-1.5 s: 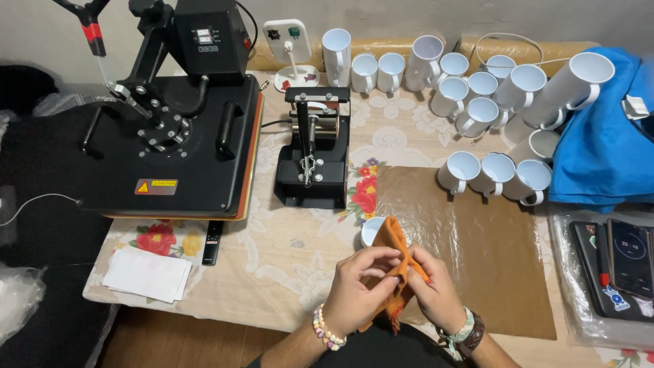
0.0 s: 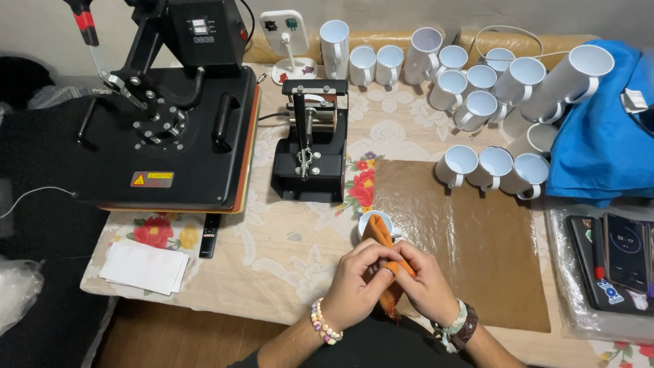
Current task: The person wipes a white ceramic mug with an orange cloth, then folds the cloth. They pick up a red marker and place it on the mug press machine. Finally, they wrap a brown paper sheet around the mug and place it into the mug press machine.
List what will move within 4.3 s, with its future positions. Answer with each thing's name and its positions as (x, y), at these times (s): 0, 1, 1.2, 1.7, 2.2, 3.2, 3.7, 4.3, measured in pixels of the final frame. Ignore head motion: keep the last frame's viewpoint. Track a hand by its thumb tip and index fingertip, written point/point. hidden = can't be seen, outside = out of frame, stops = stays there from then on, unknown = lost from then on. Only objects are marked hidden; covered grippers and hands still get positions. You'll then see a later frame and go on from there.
orange cloth: (385, 262) (386, 247) (382, 244) (381, 247) (396, 251) (384, 265) stops
left hand: (390, 268)/(401, 260) (362, 254)/(368, 246) (362, 253)/(369, 243) (397, 274)/(406, 252) (381, 253)/(379, 236) (379, 276)/(369, 272) (386, 280)/(361, 280) (383, 277)/(363, 281)
right hand: (389, 262)/(388, 269) (422, 252)/(404, 251) (417, 254)/(394, 247) (413, 250)/(385, 249) (404, 258)/(387, 241) (391, 274)/(383, 268) (391, 268)/(387, 260) (389, 285)/(386, 270)

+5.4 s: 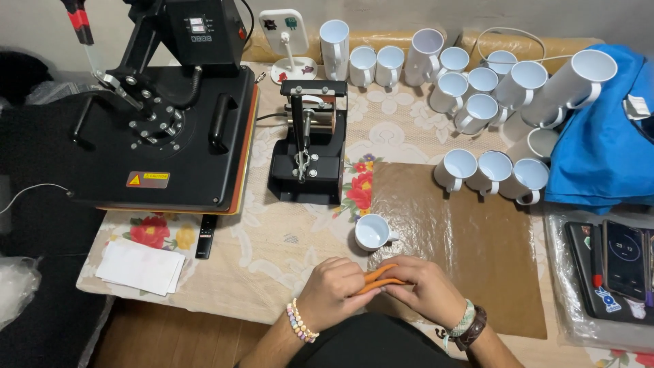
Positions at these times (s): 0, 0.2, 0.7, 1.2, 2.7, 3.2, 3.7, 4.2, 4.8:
orange cloth: (378, 278) (377, 278) (388, 283) (391, 285) (435, 256) (438, 255) (433, 259) (439, 226) (475, 243)
black mug press lever: (297, 119) (297, 119) (297, 119) (297, 119) (297, 119) (297, 119) (297, 119) (297, 112) (298, 105)
left hand: (379, 288)/(355, 294) (378, 289)/(354, 294) (389, 296)/(365, 297) (393, 296)/(370, 297) (419, 256)/(426, 241) (431, 252)/(436, 212) (415, 258)/(426, 219) (306, 129)/(297, 120) (311, 87)/(310, 103)
right hand: (381, 287)/(375, 280) (378, 287)/(374, 280) (384, 299)/(385, 288) (387, 295)/(384, 286) (467, 266)/(435, 265) (419, 247)/(436, 240) (419, 233)/(435, 233) (442, 220)/(459, 221) (491, 236)/(489, 222)

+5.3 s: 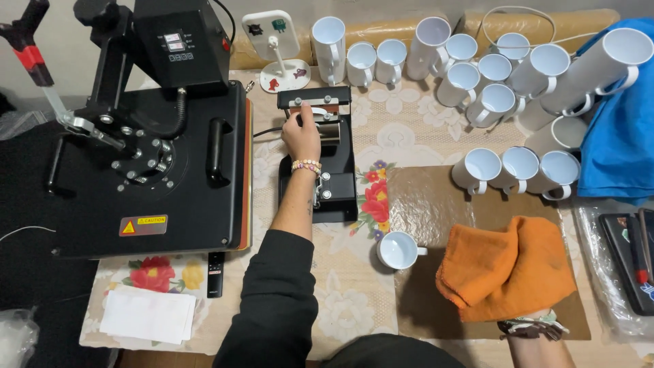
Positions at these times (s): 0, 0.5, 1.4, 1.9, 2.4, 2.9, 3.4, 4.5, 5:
orange cloth: (506, 269) (520, 283) (494, 271) (461, 249) (415, 194) (332, 114) (334, 119) (401, 145) (448, 162)
white ceramic mug: (321, 114) (321, 114) (321, 114) (321, 114) (321, 114) (306, 124) (307, 126) (375, 138) (416, 140)
black mug press lever: (300, 123) (300, 123) (300, 174) (311, 273) (321, 247) stops
left hand: (305, 103)/(310, 131) (306, 106)/(312, 131) (305, 157)/(312, 179) (329, 269)/(322, 274) (332, 268)/(335, 261) (345, 279)/(345, 256) (345, 278)/(346, 256) (343, 273)/(345, 254) (345, 272)/(347, 254)
right hand: (501, 247)/(539, 256) (520, 266)/(524, 267) (508, 241)/(525, 263) (447, 199)/(448, 209) (386, 149)/(384, 157) (308, 111)/(321, 107) (318, 129)/(312, 119) (384, 137)/(385, 126) (445, 137)/(441, 128)

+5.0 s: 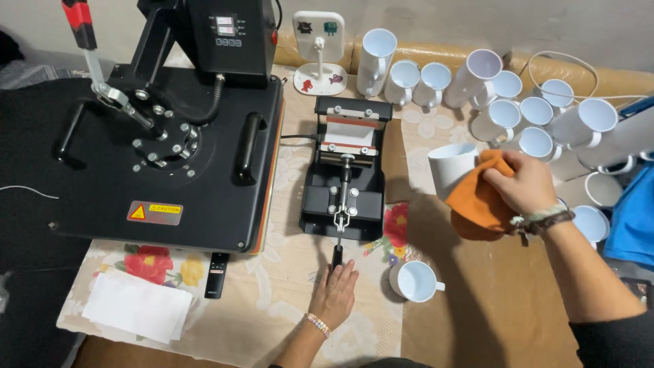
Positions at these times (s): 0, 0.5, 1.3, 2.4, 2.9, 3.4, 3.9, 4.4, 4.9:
orange cloth: (482, 196) (549, 366) (514, 303) (527, 293) (490, 295) (490, 311) stops
white ceramic mug: (454, 169) (530, 311) (560, 262) stops
red and black marker-like cutter: (653, 322) (653, 322) (653, 322) (653, 322) (653, 322) outside (649, 305) outside (415, 157)
left hand: (353, 291)/(358, 272) (349, 295)/(352, 274) (345, 306)/(348, 283) (355, 316)/(368, 304) (353, 317)/(367, 306) (351, 322)/(365, 304) (354, 318)/(366, 303) (352, 321)/(366, 305) (354, 321)/(368, 309)
right hand: (490, 172)/(485, 162) (572, 343)/(566, 330) (546, 290)/(556, 297) (515, 312)/(514, 296) (497, 298)/(497, 288) (617, 334)/(632, 327) (628, 332)/(650, 325) outside (433, 162)/(429, 154)

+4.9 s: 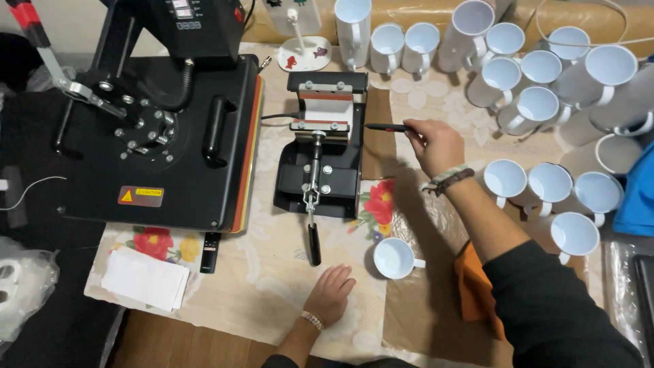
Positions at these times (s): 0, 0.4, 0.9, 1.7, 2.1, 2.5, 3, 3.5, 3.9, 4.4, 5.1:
red and black marker-like cutter: (391, 128) (363, 124) (422, 152) (413, 179) (453, 241) (407, 158) (370, 116) (374, 118) (362, 123) (372, 128) (424, 171)
small brown paper sheet: (379, 135) (379, 135) (379, 135) (383, 134) (414, 191) (416, 205) stops
white paper sheet: (328, 111) (328, 111) (328, 111) (328, 111) (328, 111) (328, 111) (328, 111) (328, 111) (328, 112) (339, 116) (346, 115)
right hand: (408, 131)/(405, 124) (380, 118)/(373, 113) (424, 148)/(421, 156) (388, 186)/(390, 183) (431, 239)/(441, 238) (405, 156)/(407, 153) (368, 116)/(368, 113) (372, 122)/(371, 112) (364, 128)/(355, 119) (376, 130)/(365, 126) (434, 182)/(429, 163)

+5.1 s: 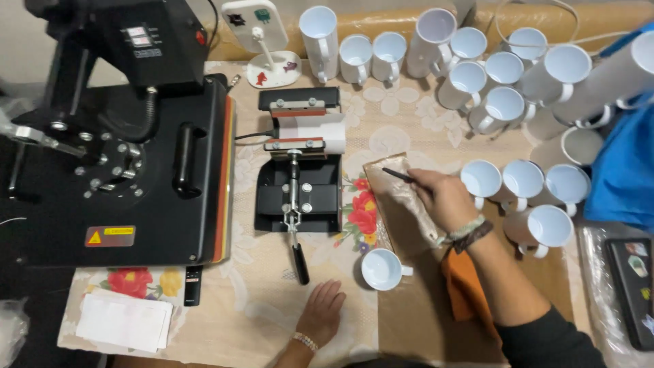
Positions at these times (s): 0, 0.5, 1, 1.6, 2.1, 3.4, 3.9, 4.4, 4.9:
white ceramic mug: (381, 269) (381, 269) (381, 269) (381, 269) (381, 269) (379, 271) (515, 288) (524, 310) (406, 308)
red and black marker-like cutter: (403, 177) (538, 301) (584, 286) (571, 294) stops
small brown paper sheet: (405, 208) (405, 208) (405, 208) (405, 208) (405, 208) (405, 208) (412, 214) (406, 242) (375, 307)
white paper sheet: (318, 131) (318, 131) (318, 131) (318, 131) (315, 133) (388, 159) stops
left hand: (332, 308)/(343, 297) (333, 306)/(342, 289) (333, 307)/(343, 289) (336, 305)/(345, 290) (333, 311)/(341, 296) (344, 272)/(351, 268) (404, 250)/(404, 248) (403, 267)/(392, 274) (355, 275)/(357, 286)
right hand: (413, 187)/(406, 169) (542, 317)/(534, 306) (587, 301)/(596, 287) (476, 281)/(476, 269) (338, 160)/(344, 145) (402, 280)/(401, 272) (533, 322)/(524, 316) (530, 335)/(520, 330) (410, 296)/(411, 302)

